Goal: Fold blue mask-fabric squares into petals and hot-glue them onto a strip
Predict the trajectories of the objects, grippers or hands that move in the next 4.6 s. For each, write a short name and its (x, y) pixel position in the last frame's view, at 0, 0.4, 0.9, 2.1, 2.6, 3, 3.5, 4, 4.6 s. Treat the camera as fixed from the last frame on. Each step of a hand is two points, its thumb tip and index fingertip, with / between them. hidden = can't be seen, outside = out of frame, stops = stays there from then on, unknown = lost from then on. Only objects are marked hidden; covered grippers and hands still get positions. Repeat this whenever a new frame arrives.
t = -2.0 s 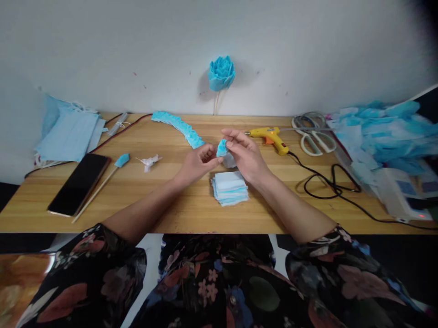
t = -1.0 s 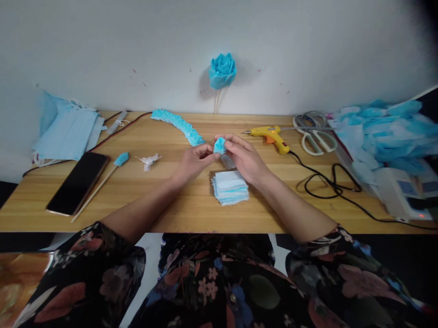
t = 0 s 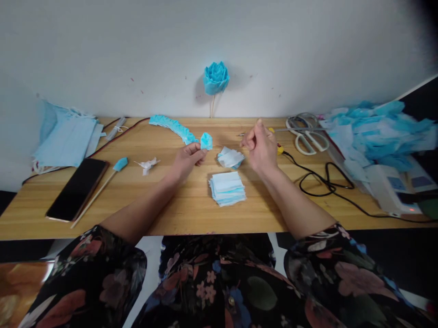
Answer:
small folded blue fabric petal: (206, 141) (205, 140) (207, 142) (204, 141) (211, 146) (218, 152) (218, 148) (215, 149) (218, 153)
left hand: (209, 150)/(202, 156) (207, 150)/(201, 154) (210, 151)/(203, 158) (208, 150)/(201, 158) (214, 154)/(207, 161) (216, 159)/(211, 163) (217, 155)/(210, 159) (216, 154)/(206, 161) (217, 158)/(209, 163)
right hand: (261, 114)/(241, 132) (227, 141)/(220, 136) (229, 144)/(219, 140) (243, 129)/(238, 121) (227, 144)/(220, 129) (221, 149)/(213, 141) (223, 146)/(216, 140) (219, 148)/(213, 140) (220, 155)/(211, 142)

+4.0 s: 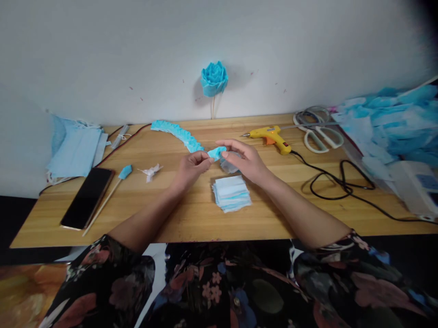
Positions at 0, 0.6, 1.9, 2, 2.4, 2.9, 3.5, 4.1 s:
small folded blue fabric petal: (216, 153) (220, 157) (216, 151) (215, 151) (215, 152) (214, 151) (214, 143) (219, 139)
left hand: (217, 159)/(208, 165) (219, 163)/(212, 168) (214, 158)/(207, 165) (213, 158)/(207, 164) (213, 158)/(206, 165) (213, 158)/(207, 165) (216, 149)/(210, 157) (218, 145)/(214, 153)
right hand: (221, 153)/(214, 144) (223, 159)/(212, 146) (230, 142)/(224, 138) (236, 142)/(228, 140) (238, 144)/(229, 144) (234, 144)/(226, 141) (235, 143)/(226, 136) (245, 129)/(238, 119)

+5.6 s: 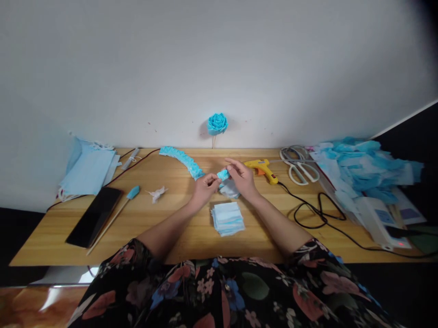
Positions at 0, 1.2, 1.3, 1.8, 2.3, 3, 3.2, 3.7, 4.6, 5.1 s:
small folded blue fabric petal: (223, 174) (225, 175) (225, 175) (225, 175) (221, 169) (214, 168) (204, 187) (205, 193) stops
blue fabric rose on a wooden stick: (218, 124) (218, 124) (218, 124) (218, 124) (218, 124) (218, 124) (218, 124) (218, 124) (216, 119) (184, 94)
left hand: (222, 180)/(218, 184) (222, 178)/(218, 184) (222, 178)/(218, 184) (223, 178)/(219, 184) (221, 175)/(216, 182) (200, 170)/(201, 168) (172, 160)/(175, 162) (184, 163)/(187, 168) (216, 135)/(215, 137) (212, 118)/(209, 126)
right hand: (227, 166)/(222, 160) (220, 131)/(226, 117) (217, 132)/(224, 117) (215, 132)/(221, 121) (234, 136)/(228, 133) (223, 167)/(221, 169) (213, 183)/(211, 188) (221, 175)/(214, 171) (224, 171)/(218, 168) (271, 152)/(265, 146)

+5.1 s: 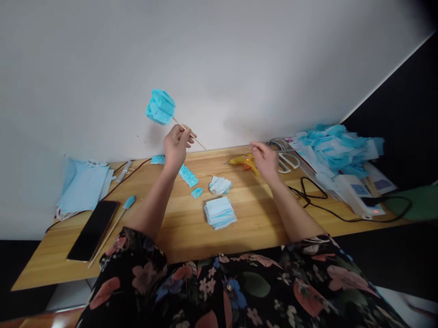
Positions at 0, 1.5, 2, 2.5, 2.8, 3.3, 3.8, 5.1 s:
blue fabric rose on a wooden stick: (161, 108) (163, 112) (190, 137) (203, 155) stops
left hand: (191, 124)/(191, 131) (190, 141)/(191, 142) (200, 152)/(204, 156) (203, 161)/(202, 162) (209, 163)/(206, 160) (209, 160)/(203, 165) (212, 163)/(205, 166) (208, 163)/(204, 163)
right hand: (251, 147)/(246, 143) (260, 174)/(256, 170) (208, 152)/(202, 135) (198, 183)/(203, 115) (192, 180)/(205, 117) (197, 188)/(205, 115) (199, 178)/(199, 119) (204, 181)/(199, 119)

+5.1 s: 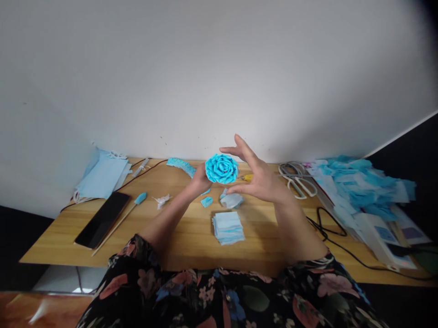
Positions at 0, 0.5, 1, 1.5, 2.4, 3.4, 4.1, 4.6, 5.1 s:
blue fabric rose on a wooden stick: (222, 169) (222, 167) (228, 166) (226, 167) (226, 163) (220, 154) (230, 165) (230, 159) (221, 155)
left hand: (224, 174)/(221, 174) (221, 173)/(219, 175) (220, 169)/(223, 174) (226, 171)/(224, 175) (226, 170)/(222, 175) (223, 165)/(219, 168) (226, 170)/(222, 174) (221, 167)/(217, 170) (211, 163)/(210, 164)
right hand: (222, 191)/(231, 132) (231, 179)/(227, 157) (240, 164)/(228, 162) (230, 193)/(239, 129) (223, 186)/(245, 123) (220, 181)/(246, 123) (221, 178)/(239, 127) (219, 181)/(240, 125) (219, 174)/(228, 132)

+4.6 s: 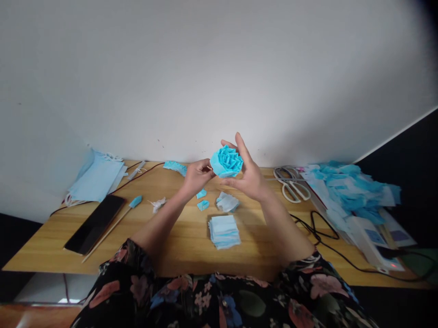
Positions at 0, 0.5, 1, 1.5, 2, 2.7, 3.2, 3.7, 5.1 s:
blue fabric rose on a wooden stick: (227, 162) (218, 159) (203, 145) (213, 142) (211, 142) (208, 141) (208, 142) (212, 142) (213, 142)
left hand: (218, 171)/(214, 173) (208, 166)/(207, 167) (206, 153)/(205, 155) (212, 152)/(213, 152) (209, 152)/(213, 155) (209, 152)/(210, 155) (209, 153)/(210, 153) (212, 153)/(213, 154) (195, 186)/(197, 188)
right hand: (216, 184)/(236, 130) (216, 177)/(225, 136) (252, 156)/(262, 119) (247, 158)/(256, 122) (242, 161)/(249, 127) (237, 162)/(242, 129) (237, 162)/(239, 132) (240, 161)/(243, 130) (207, 199)/(206, 202)

